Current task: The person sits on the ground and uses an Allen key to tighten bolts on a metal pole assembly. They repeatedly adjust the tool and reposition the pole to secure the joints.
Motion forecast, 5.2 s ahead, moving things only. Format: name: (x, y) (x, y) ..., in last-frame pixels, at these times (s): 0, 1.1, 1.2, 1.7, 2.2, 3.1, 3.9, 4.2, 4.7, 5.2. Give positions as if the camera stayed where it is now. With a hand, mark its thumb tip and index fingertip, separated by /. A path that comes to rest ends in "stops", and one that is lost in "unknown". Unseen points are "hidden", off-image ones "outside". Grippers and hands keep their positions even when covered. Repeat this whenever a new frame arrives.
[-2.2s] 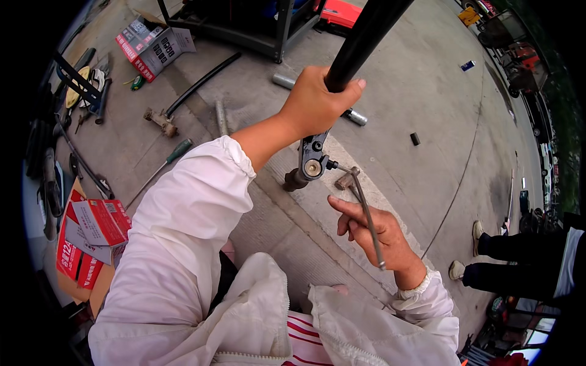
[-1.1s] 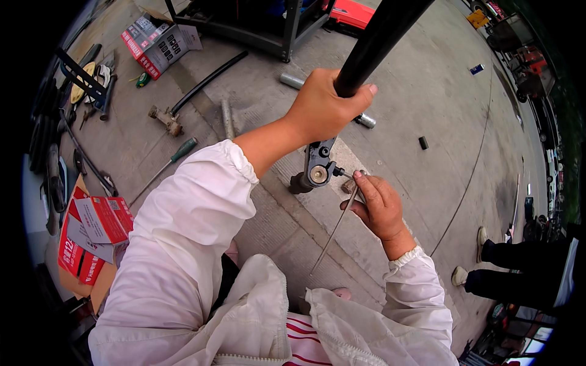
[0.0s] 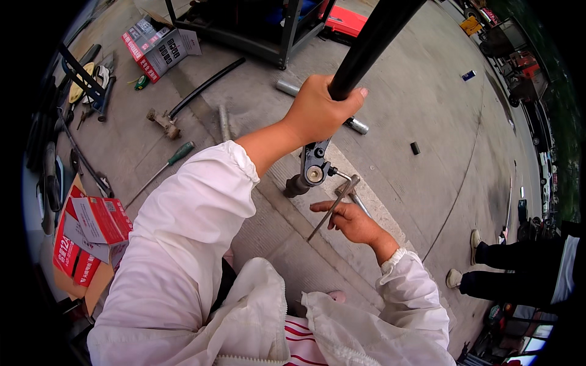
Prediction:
black metal pole and fork assembly: (344, 84) (340, 83) (341, 83) (344, 85) (340, 83) (325, 80) (317, 95) (328, 97) (324, 86) (325, 87)
long L-shaped Allen key: (333, 207) (330, 205) (374, 196) (335, 189) (333, 225) (380, 165) (334, 171) (334, 170) (346, 166) (340, 176)
left hand: (365, 94)/(338, 111) (361, 90)/(338, 111) (363, 90)/(339, 110) (366, 95)/(339, 112) (362, 91)/(337, 110) (353, 91)/(329, 109) (352, 107)/(330, 118) (357, 104)/(335, 117) (356, 92)/(332, 112) (354, 90)/(333, 110)
right hand: (333, 219)/(310, 204) (353, 218)/(328, 204) (364, 209)/(342, 181) (357, 209)/(341, 191) (338, 217)/(325, 221) (358, 158)/(357, 156) (342, 116)/(338, 117) (348, 125)/(342, 131) (330, 191)/(334, 160) (340, 178)/(333, 173)

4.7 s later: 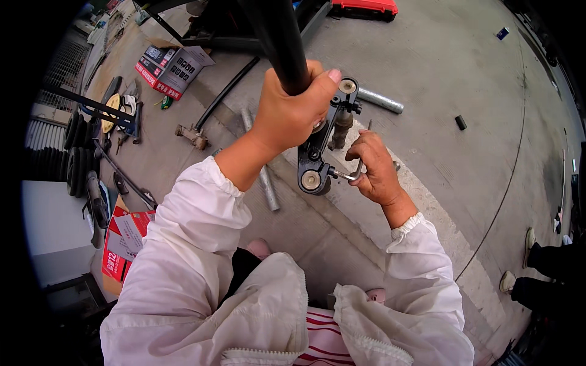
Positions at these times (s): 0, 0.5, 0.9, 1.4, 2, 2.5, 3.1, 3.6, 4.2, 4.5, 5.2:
black metal pole and fork assembly: (292, 77) (295, 77) (307, 72) (282, 68) (294, 70) (297, 70) (305, 68) (309, 76) (282, 74) (290, 76) (285, 76)
long L-shaped Allen key: (362, 160) (355, 174) (358, 168) (372, 161) (372, 143) (378, 124) (354, 172) (382, 166) (338, 198) (358, 178) (333, 207)
left hand: (337, 72)/(311, 104) (335, 70)/(313, 102) (343, 76)/(325, 104) (325, 67)/(298, 98) (334, 71)/(309, 101) (337, 72)/(315, 103) (339, 75)/(323, 101) (344, 80)/(319, 107) (319, 75)/(301, 103) (326, 77)/(308, 104) (322, 77)/(303, 104)
right hand: (343, 193)/(350, 154) (348, 179)/(351, 169) (345, 176)/(348, 167) (354, 186)/(358, 181) (345, 182)/(350, 173) (355, 171)/(349, 159) (342, 175)/(343, 174) (431, 194)/(403, 138) (319, 223)/(315, 229) (368, 203)/(341, 169) (312, 246)/(308, 246)

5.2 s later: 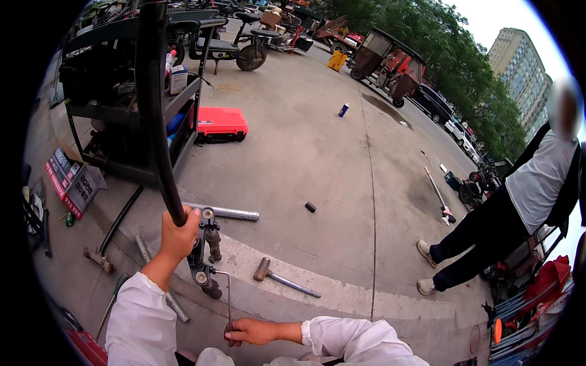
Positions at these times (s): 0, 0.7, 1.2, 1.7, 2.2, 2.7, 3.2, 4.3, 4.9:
black metal pole and fork assembly: (176, 211) (183, 213) (183, 210) (193, 207) (198, 209) (195, 209) (187, 207) (178, 210) (180, 211)
long L-shaped Allen key: (229, 300) (233, 247) (234, 291) (236, 237) (240, 305) (236, 259) (224, 249) (226, 243) (231, 243)
left hand: (197, 210)/(189, 229) (202, 212)/(196, 230) (201, 210)/(192, 229) (209, 208)/(200, 226) (212, 210)/(203, 226) (210, 208)/(201, 228) (203, 207)/(199, 224) (198, 209)/(191, 227) (200, 207)/(191, 226)
right hand: (227, 332)/(225, 335) (238, 231)/(224, 208) (233, 316)/(229, 309) (255, 240)/(231, 219) (247, 332)/(231, 328) (249, 261)/(231, 251) (245, 249)/(215, 231) (217, 203)/(210, 196) (223, 219)/(216, 203)

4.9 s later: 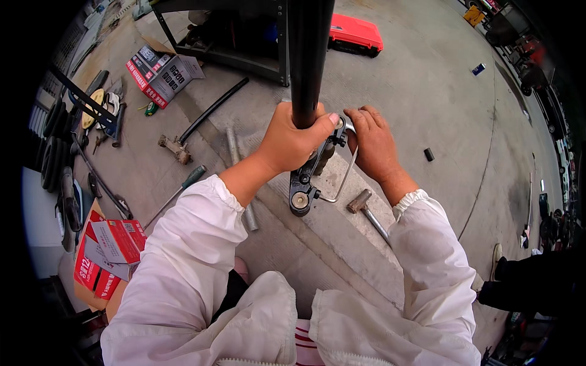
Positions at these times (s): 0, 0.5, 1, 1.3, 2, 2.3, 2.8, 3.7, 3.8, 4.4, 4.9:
black metal pole and fork assembly: (304, 112) (306, 107) (287, 106) (288, 107) (295, 110) (308, 113) (310, 112) (306, 108) (302, 107) (299, 113) (291, 113)
long L-shaped Allen key: (350, 167) (355, 155) (373, 134) (372, 125) (368, 122) (350, 166) (380, 117) (353, 154) (338, 184) (369, 122) (344, 150)
left hand: (335, 114)/(313, 136) (335, 115)/(312, 137) (320, 109)/(296, 131) (322, 111)/(303, 134) (328, 115)/(307, 137) (337, 120)/(312, 138) (340, 120)/(320, 139) (333, 118)/(310, 136) (331, 116)/(307, 135) (331, 118)/(310, 137) (324, 116)/(304, 134)
right hand: (349, 136)/(347, 114) (332, 206)/(336, 196) (350, 158)/(355, 151) (347, 153)/(350, 146) (372, 125)/(371, 103) (342, 177)/(337, 178) (401, 116)/(382, 102) (361, 144)/(342, 160) (361, 182)/(318, 209) (365, 116)/(359, 106) (340, 155)/(345, 151)

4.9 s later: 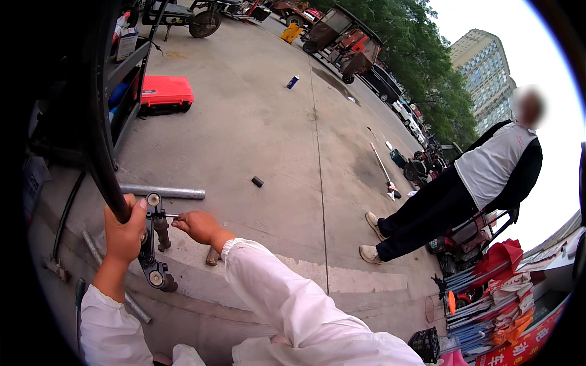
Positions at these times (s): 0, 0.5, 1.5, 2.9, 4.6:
black metal pole and fork assembly: (118, 207) (132, 200) (134, 201) (147, 199) (150, 202)
long L-shaped Allen key: (177, 216) (179, 219) (187, 182) (190, 245) (191, 196)
left hand: (142, 199)/(134, 222) (151, 199)/(145, 222) (154, 200)/(145, 223) (164, 200)/(156, 220) (171, 206)/(157, 226)
right hand: (174, 223)/(178, 217) (200, 228)/(177, 222) (197, 184)/(182, 162) (194, 219)/(187, 246) (206, 130)/(188, 154)

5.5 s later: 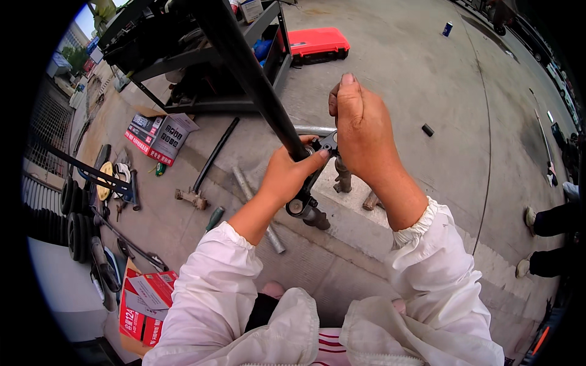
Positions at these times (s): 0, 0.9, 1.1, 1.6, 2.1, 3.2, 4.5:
black metal pole and fork assembly: (294, 146) (308, 141) (321, 141) (313, 153) (298, 152) (315, 160) (323, 157)
long L-shaped Allen key: hidden (387, 144) (396, 144) (396, 151) (383, 154) (384, 169) (415, 139)
left hand: (322, 146)/(315, 138) (330, 149)/(332, 143) (340, 151)/(342, 138) (339, 158)/(337, 147) (323, 156)/(318, 147) (340, 171)/(326, 150) (347, 174)/(333, 152)
right hand: (351, 73)/(341, 110) (405, 76)/(396, 83) (412, 83)/(408, 85) (396, 164)/(408, 139) (376, 162)/(393, 143) (379, 173)/(391, 158) (382, 178)/(393, 177)

